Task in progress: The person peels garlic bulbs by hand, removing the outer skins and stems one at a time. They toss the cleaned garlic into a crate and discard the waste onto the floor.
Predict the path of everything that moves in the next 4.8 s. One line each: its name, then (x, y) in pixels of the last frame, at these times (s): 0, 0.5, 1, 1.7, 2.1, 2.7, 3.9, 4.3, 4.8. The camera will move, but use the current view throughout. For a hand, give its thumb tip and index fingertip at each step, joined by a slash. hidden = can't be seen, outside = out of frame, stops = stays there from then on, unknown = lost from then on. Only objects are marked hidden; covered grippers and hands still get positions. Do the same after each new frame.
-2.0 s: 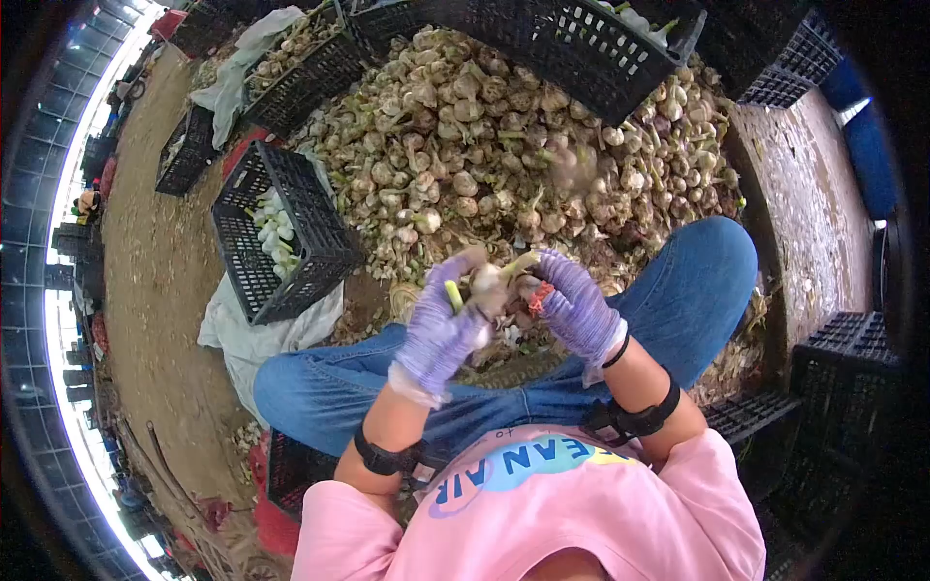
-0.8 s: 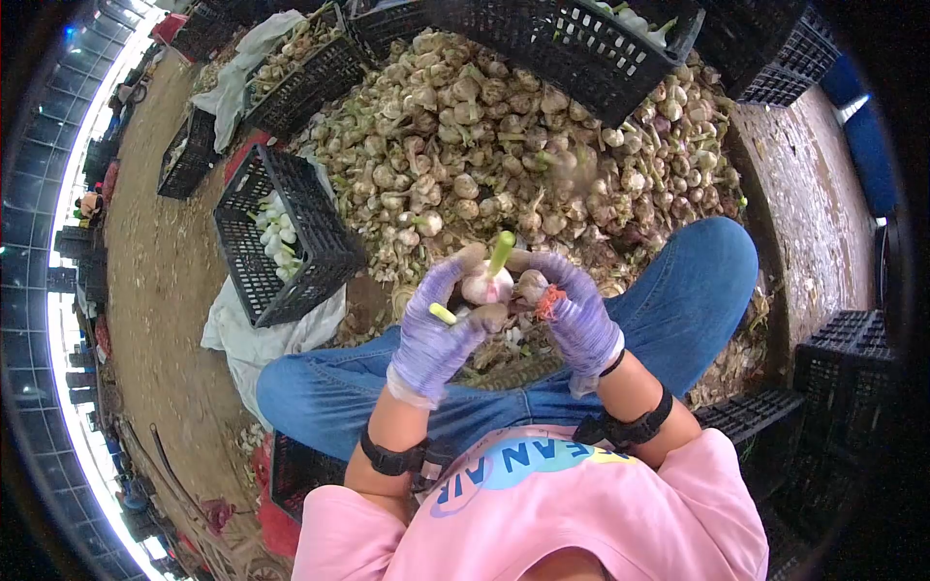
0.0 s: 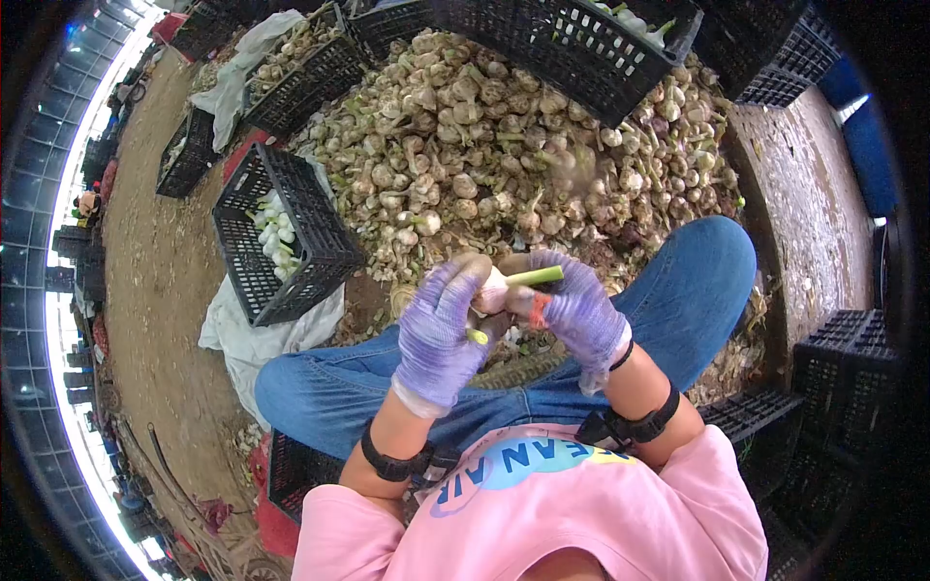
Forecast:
garlic bulb with green stem: (490, 290) (494, 287) (478, 282) (482, 285) (491, 279) (450, 251) hidden hidden hidden
peeled white garlic bulb: hidden hidden (468, 335) (480, 339) (462, 332) (432, 299) hidden hidden hidden
left hand: (500, 313)/(485, 264) (504, 308)/(488, 262) (472, 292)/(475, 249) (500, 311)/(471, 261) (472, 294)/(455, 254) (413, 254)/(432, 230) (582, 164)/(568, 166) (565, 214)/(561, 210) (560, 207)/(556, 211)
right hand: (517, 294)/(505, 268) (523, 284)/(514, 268) (535, 288)/(512, 281) (519, 307)/(515, 275) (528, 284)/(517, 272) (547, 255)/(542, 231) (605, 192)/(549, 193) (570, 206)/(534, 209) (563, 201)/(529, 200)

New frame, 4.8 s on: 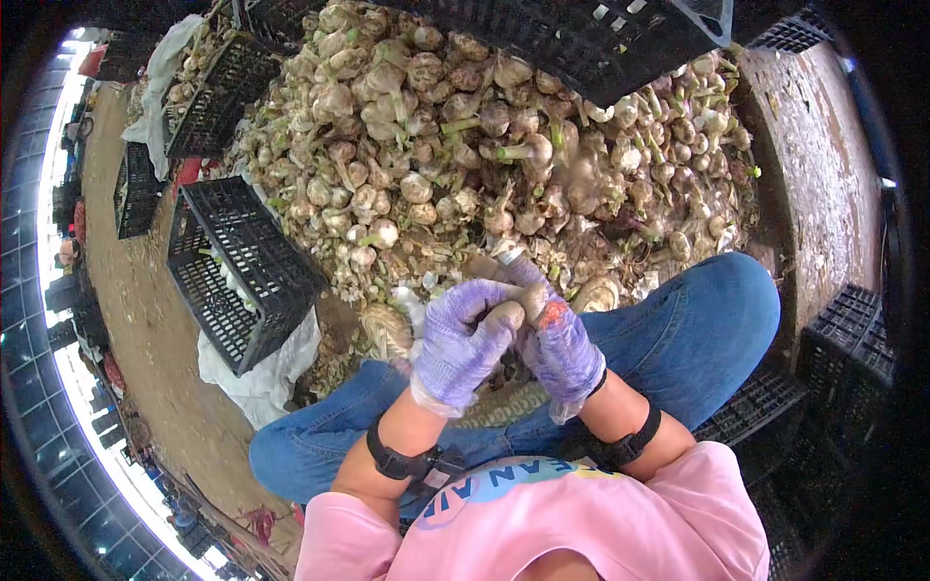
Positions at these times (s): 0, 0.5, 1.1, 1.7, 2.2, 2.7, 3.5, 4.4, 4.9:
garlic bulb with stem: (498, 222) (498, 222) (498, 222) (502, 220) (456, 326) (424, 455) (420, 432) (437, 448) (425, 431)
left hand: (523, 311)/(520, 301) (526, 318)/(525, 300) (513, 333)/(508, 318) (511, 219)/(477, 209) (449, 350)/(455, 288) (400, 473)/(408, 386) (450, 497)/(393, 408) (467, 471)/(409, 436) (430, 490)/(420, 409)
right hand: (529, 296)/(484, 267) (563, 270)/(489, 263) (536, 322)/(493, 275) (581, 258)/(572, 234) (492, 325)/(485, 289) (442, 454)/(439, 430) (461, 424)/(455, 405) (460, 459)/(456, 419) (467, 435)/(465, 403)

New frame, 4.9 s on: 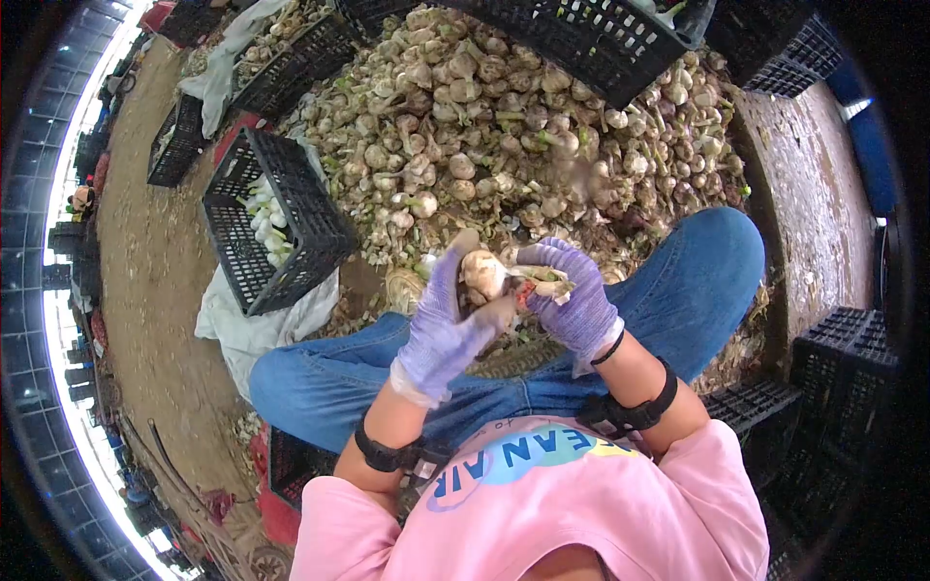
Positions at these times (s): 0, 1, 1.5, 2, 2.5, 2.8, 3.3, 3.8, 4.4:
garlic bulb with stem: (484, 275) (488, 272) (505, 273) (444, 273) (464, 272) (469, 270) (293, 74) hidden hidden
left hand: (495, 301)/(486, 247) (489, 278)/(473, 245) (484, 279)/(488, 264) (410, 272)/(417, 240) (437, 270)/(442, 263) (444, 263)/(447, 250) (272, 97)/(265, 88) (383, 121)/(372, 113) (472, 108)/(473, 100)
right hand: (519, 288)/(519, 257) (515, 287)/(516, 255) (558, 254)/(549, 250) (540, 311)/(526, 260) (501, 324)/(495, 308) (513, 289)/(505, 254) (515, 276)/(507, 261) (525, 251)/(512, 242) (533, 226)/(525, 215)

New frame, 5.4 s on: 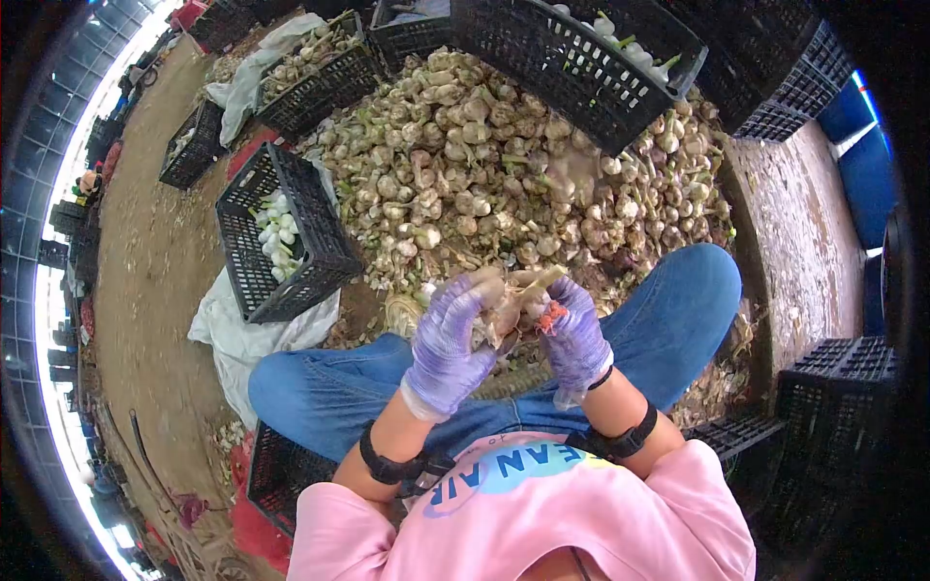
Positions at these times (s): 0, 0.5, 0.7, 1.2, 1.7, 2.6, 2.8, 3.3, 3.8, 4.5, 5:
garlic bulb with green stem: (497, 309) (488, 303) (479, 304) (490, 315) (490, 310) (487, 300) (493, 295) (480, 295) (484, 307) (492, 305) (485, 301)
left hand: (512, 333)/(495, 282) (508, 331)/(484, 275) (472, 316)/(479, 272) (477, 313)/(484, 274) (486, 321)/(483, 268) (506, 306)/(479, 262) (465, 277)/(490, 274) (479, 323)/(468, 262) (518, 345)/(480, 278) (469, 308)/(479, 274) (502, 317)/(493, 274)
right hand: (522, 297)/(515, 280) (529, 301)/(513, 278) (566, 269)/(548, 236) (521, 308)/(512, 284) (525, 313)/(511, 289) (524, 307)/(511, 285) (551, 283)/(519, 281) (548, 266)/(542, 243) (517, 311)/(513, 285) (516, 303)/(510, 288) (509, 313)/(511, 286)

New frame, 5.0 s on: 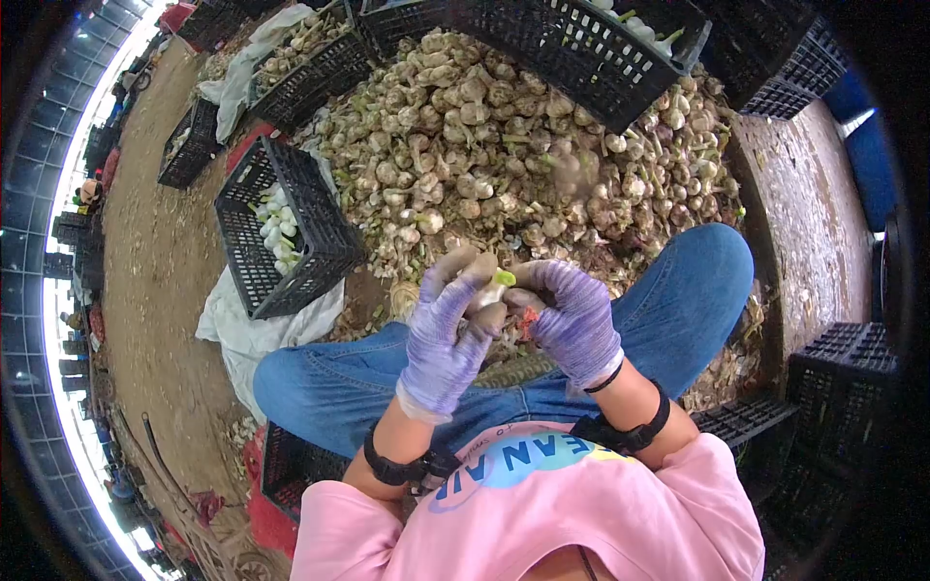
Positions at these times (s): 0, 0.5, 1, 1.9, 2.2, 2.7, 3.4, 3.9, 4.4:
garlic bulb with green stem: (485, 293) (488, 290) (496, 303) (496, 300) (500, 313) (454, 265) (496, 292) (492, 296) (495, 214)
left hand: (504, 311)/(492, 265) (471, 307)/(470, 267) (500, 314)/(497, 275) (481, 321)/(490, 290) (491, 329)/(503, 306) (423, 276)/(434, 257) (468, 297)/(466, 279) (459, 290)/(460, 273) (464, 198)/(473, 190)
right hand: (512, 305)/(514, 276) (529, 283)/(520, 275) (518, 301)/(523, 283) (527, 309)/(519, 278) (522, 317)/(513, 288) (544, 299)/(521, 283) (518, 285)/(518, 286) (518, 304)/(518, 280) (522, 283)/(518, 273)

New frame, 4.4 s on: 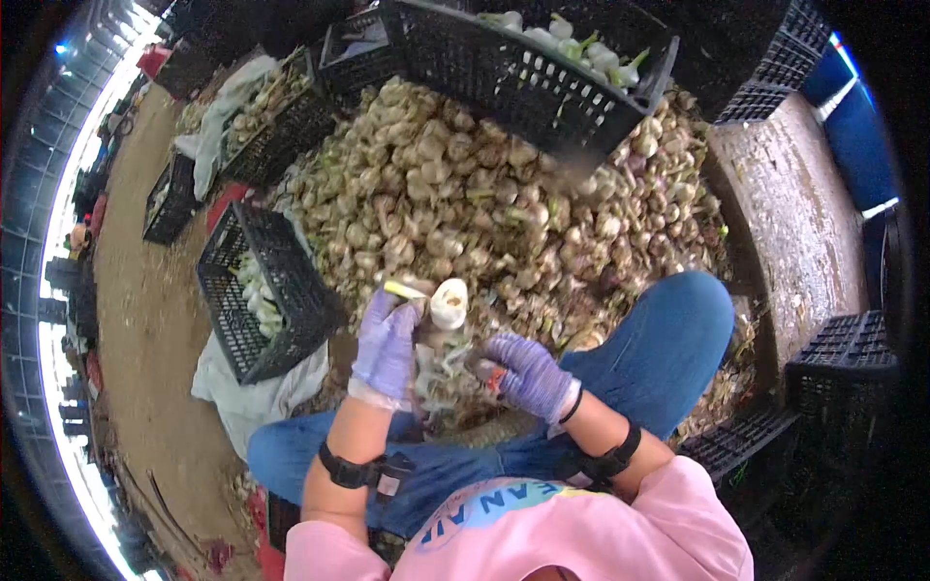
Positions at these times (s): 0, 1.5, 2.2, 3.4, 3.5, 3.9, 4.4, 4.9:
garlic bulb with thick green stem: hidden (446, 397) (441, 380) (428, 354) (434, 358) (410, 327) hidden hidden
left hand: (415, 292)/(425, 278) (468, 427)/(427, 358) (409, 381)/(429, 350) (378, 343)/(413, 332) (394, 343)/(427, 335) (372, 321)/(385, 311) (439, 266)/(424, 245) (473, 270)/(458, 245)
right hand: (482, 368)/(479, 356) (469, 383)/(461, 360) (481, 374)/(471, 343) (455, 392)/(446, 351) (459, 379)/(464, 361) (491, 327)/(494, 318) (492, 338)/(478, 319) (499, 313)/(495, 299)

